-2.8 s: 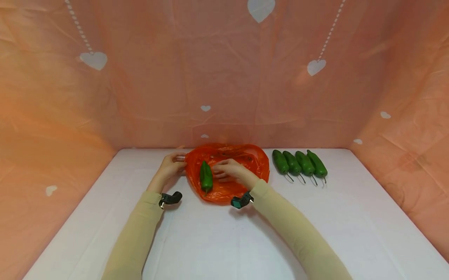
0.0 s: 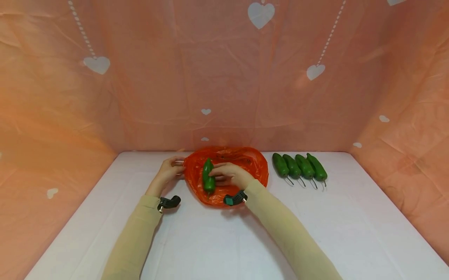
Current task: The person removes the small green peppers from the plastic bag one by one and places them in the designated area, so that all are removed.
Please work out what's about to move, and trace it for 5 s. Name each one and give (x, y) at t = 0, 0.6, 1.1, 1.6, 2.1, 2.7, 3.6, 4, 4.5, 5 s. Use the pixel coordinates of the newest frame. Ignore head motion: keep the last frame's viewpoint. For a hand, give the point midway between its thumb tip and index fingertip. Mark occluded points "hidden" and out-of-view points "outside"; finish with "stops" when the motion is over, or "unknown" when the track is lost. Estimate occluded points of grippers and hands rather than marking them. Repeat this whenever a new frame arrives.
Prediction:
small green pepper: (208, 177) (212, 172) (218, 165) (225, 158) (237, 152) (259, 151) (300, 148) (314, 147) (329, 152) (332, 160)
right hand: (207, 172) (212, 168) (218, 161) (224, 153) (237, 148) (259, 146) (301, 143) (315, 141) (329, 146) (328, 153)

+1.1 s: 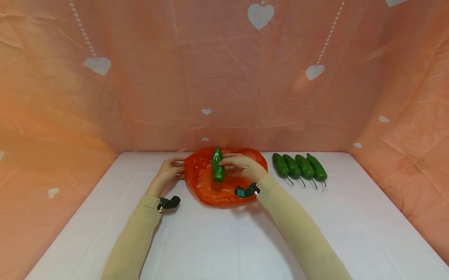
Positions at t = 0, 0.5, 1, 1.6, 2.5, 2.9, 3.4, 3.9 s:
small green pepper: (218, 165) (225, 158) (237, 152) (259, 151) (300, 148) (314, 147) (329, 153) (332, 160)
right hand: (218, 162) (224, 153) (237, 148) (258, 146) (301, 143) (315, 141) (329, 146) (328, 153)

